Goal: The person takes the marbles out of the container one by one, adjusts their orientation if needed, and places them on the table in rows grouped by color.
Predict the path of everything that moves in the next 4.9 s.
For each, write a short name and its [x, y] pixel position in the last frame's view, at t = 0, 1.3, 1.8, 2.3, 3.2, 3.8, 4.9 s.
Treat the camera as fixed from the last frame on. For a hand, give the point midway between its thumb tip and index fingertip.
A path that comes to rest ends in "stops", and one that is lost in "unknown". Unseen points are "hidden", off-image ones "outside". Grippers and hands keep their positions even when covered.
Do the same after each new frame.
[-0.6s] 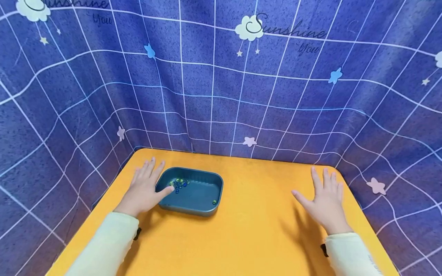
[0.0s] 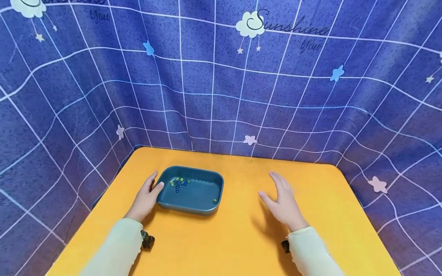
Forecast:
right hand: [260, 182] [210, 180] [195, 176] [181, 178] [165, 191] [162, 194] [181, 182]

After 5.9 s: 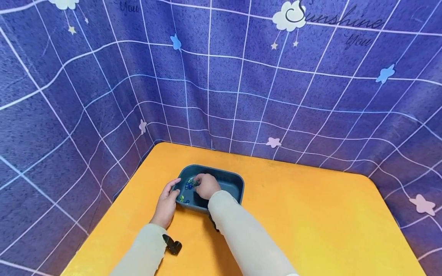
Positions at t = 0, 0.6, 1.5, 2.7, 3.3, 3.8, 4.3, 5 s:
yellow-green glass marble: hidden hidden hidden [233, 186] [250, 187] [250, 194] stops
right hand: [190, 185] [190, 186] [194, 190] [228, 185] [245, 187] [245, 192] [244, 192] [245, 187]

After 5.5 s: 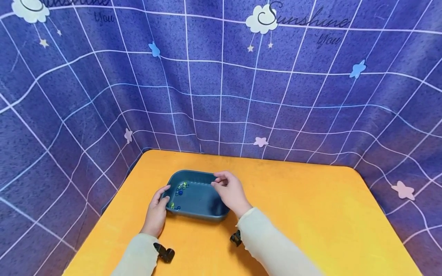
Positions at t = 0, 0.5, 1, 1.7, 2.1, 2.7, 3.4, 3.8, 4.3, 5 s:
yellow-green glass marble: hidden hidden hidden hidden hidden hidden hidden hidden [176, 203] [202, 194]
right hand: [208, 180] [184, 187] [169, 200] [167, 201] [167, 203] [166, 205] [168, 209] [167, 207] [171, 205] [197, 196]

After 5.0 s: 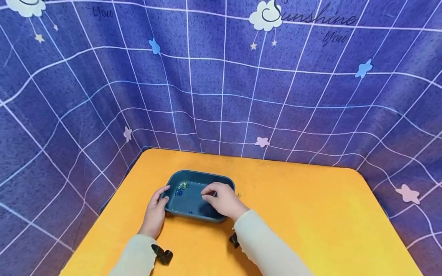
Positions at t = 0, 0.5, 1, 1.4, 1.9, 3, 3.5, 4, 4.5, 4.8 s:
yellow-green glass marble: [202, 195] [225, 189] [241, 189] [245, 196] stops
right hand: [197, 197] [221, 189] [236, 190] [240, 197] [241, 198] [241, 197] [242, 192] [217, 180] [185, 184] [182, 187]

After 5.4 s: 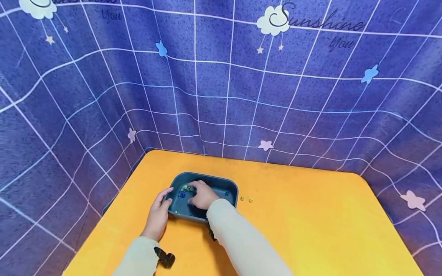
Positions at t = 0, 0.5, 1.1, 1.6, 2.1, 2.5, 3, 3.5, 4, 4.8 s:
yellow-green glass marble: hidden hidden [193, 195] [195, 193] [206, 198] [223, 195] [264, 191] [269, 190] [262, 198] [261, 201]
right hand: [184, 192] [184, 193] [189, 198] [189, 194] [200, 199] [218, 195] [258, 192] [263, 190] [257, 197] [255, 199]

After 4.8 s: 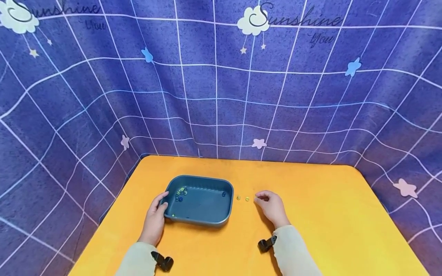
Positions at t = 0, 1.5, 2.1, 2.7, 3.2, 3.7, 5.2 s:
right hand: [250, 198] [250, 199] [250, 199] [240, 186] [194, 191] [178, 191] [185, 200]

